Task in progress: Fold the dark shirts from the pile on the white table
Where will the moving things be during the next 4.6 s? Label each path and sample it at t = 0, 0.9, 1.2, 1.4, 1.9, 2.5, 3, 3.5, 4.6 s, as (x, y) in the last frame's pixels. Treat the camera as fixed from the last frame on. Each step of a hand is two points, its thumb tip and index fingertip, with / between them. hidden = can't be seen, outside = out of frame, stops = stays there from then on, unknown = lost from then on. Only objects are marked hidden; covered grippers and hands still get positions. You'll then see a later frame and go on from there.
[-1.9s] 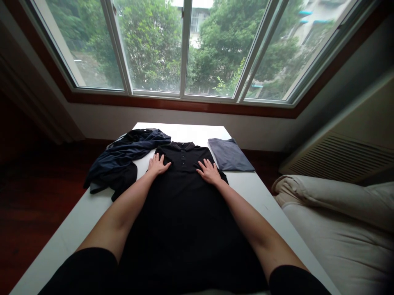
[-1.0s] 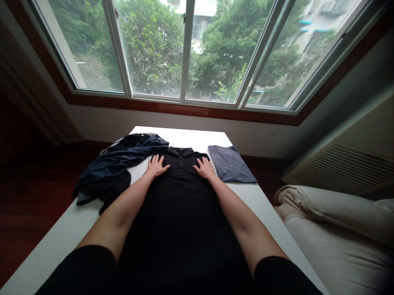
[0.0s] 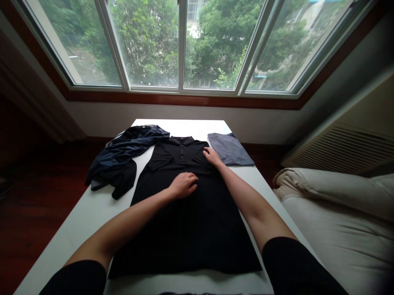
black polo shirt: (182, 195) (182, 193) (181, 192) (176, 189) (169, 190) (172, 189) (179, 196) (182, 194) (186, 181)
left hand: (197, 187)/(199, 181) (247, 264)/(247, 264) (229, 258)/(232, 254) (207, 268)/(209, 264) (188, 279)/(195, 282) (206, 276)/(221, 254) (182, 191)/(186, 188) (166, 156)/(166, 151) (164, 145)/(165, 144)
right hand: (204, 152)/(204, 148) (205, 154)/(203, 148) (204, 150)/(202, 148) (199, 144)/(198, 143) (181, 147)/(180, 145) (181, 153)/(185, 148) (189, 161)/(191, 154) (185, 167)/(186, 158) (148, 249)/(157, 245)

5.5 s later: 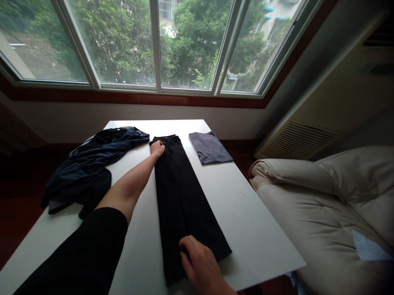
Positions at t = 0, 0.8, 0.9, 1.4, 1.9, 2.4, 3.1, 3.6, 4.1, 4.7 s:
left hand: (163, 146)/(163, 146) (163, 149)/(162, 147) (165, 151)/(163, 149) (169, 162)/(165, 154) (163, 154)/(162, 149) (161, 146)/(156, 144) (167, 146)/(167, 142) (168, 149)/(167, 145) (173, 162)/(170, 156) (172, 162)/(169, 154)
right hand: (185, 257)/(179, 254) (196, 247)/(190, 248) (198, 244)/(193, 245) (171, 265)/(173, 257) (169, 279)/(174, 268) (161, 278)/(170, 275) (165, 272)/(174, 275) outside/(176, 291) (171, 267)/(170, 267) (170, 273)/(162, 241)

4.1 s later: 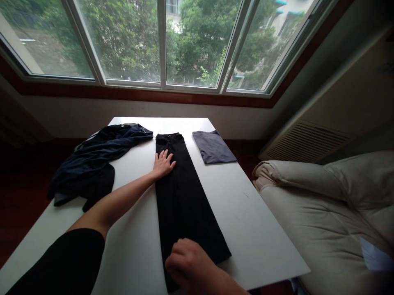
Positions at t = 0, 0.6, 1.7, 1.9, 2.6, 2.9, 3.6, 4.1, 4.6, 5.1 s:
black polo shirt: (180, 186) (177, 188) (177, 188) (177, 188) (177, 187) (176, 188) (172, 188) (172, 192) (173, 192) (171, 206)
left hand: (176, 161)/(173, 154) (175, 160)/(172, 153) (160, 140)/(159, 143) (162, 140)/(159, 140) (174, 154)/(169, 147) (174, 151)/(169, 144) outside/(175, 272) (152, 268)/(169, 236) (154, 257)/(168, 251) (154, 279)/(175, 294)
right hand: (171, 266)/(170, 266) (170, 272)/(163, 239) (179, 212)/(176, 197) (179, 212)/(175, 197) (167, 234)/(163, 209) (164, 255)/(157, 228) (208, 262)/(191, 240) (191, 241)/(184, 239) (200, 256)/(187, 251) outside

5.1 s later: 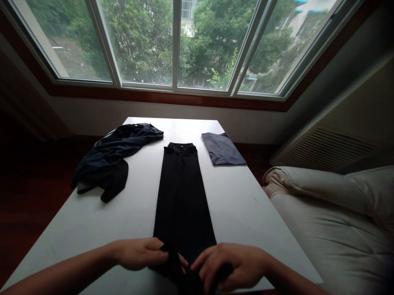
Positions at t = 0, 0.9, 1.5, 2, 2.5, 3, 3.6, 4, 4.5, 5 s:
black polo shirt: (183, 198) (178, 188) (179, 187) (180, 185) (181, 179) (179, 188) (178, 186) (172, 169) (175, 160) (175, 161)
left hand: (169, 257)/(186, 274) (168, 159)/(168, 158) (170, 157)/(169, 151) (178, 165)/(178, 156) (177, 163)/(176, 155) (175, 171)/(175, 161) (174, 169)/(174, 159) (170, 155)/(170, 148) (158, 166)/(160, 163) (158, 179)/(160, 181)
right hand: outside (195, 158)/(194, 156) (194, 160)/(191, 157) (183, 164)/(186, 155) (197, 154)/(196, 151) (194, 156)/(192, 156) (189, 161)/(186, 160) (171, 185)/(170, 173) (174, 173)/(174, 163) (178, 173)/(176, 166)

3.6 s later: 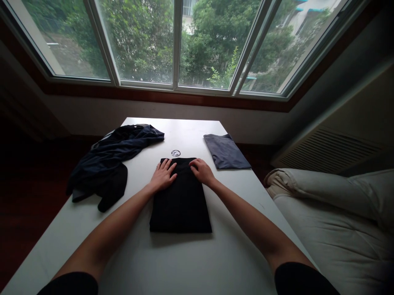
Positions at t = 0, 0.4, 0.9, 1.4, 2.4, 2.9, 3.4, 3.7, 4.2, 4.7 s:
black polo shirt: (180, 193) (174, 175) (178, 165) (177, 167) (178, 166) (179, 166) (179, 166) (180, 166) (180, 165) (210, 213)
left hand: (176, 174)/(176, 164) (172, 159)/(171, 152) (159, 172)/(161, 169) (160, 187)/(162, 189) (178, 186)/(184, 179) (178, 194)/(183, 179) (164, 191)/(178, 182) (161, 189)/(172, 181) (158, 185)/(166, 181) (171, 202)/(167, 206)
right hand: (192, 167)/(190, 166) (173, 193)/(173, 180) (176, 179)/(176, 168) (181, 179)/(179, 172) (196, 184)/(194, 179) (201, 185)/(199, 187) (194, 190)/(189, 186) (190, 191)/(187, 182) (197, 184)/(191, 182) (239, 198)/(231, 196)

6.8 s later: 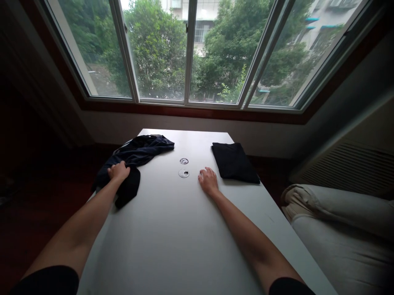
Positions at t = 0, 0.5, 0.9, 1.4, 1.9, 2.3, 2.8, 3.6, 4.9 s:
navy blue polo shirt: (130, 157) (140, 178) (188, 215) (189, 207) (176, 201) (175, 202) (173, 189) (182, 198) (178, 214)
left hand: (129, 168)/(126, 165) (169, 185)/(170, 183) (175, 184)/(174, 179) (164, 179)/(160, 173) (150, 172)/(150, 167) (172, 192)/(173, 186) (137, 170)/(136, 167) (158, 187)/(158, 189) outside
right hand: (201, 176)/(201, 173) (193, 178)/(192, 177) (190, 181)/(190, 175) (210, 175)/(208, 175) (194, 177)/(192, 174) (186, 185)/(190, 189) (213, 171)/(214, 178) (207, 223)/(208, 227) (206, 234)/(202, 231)

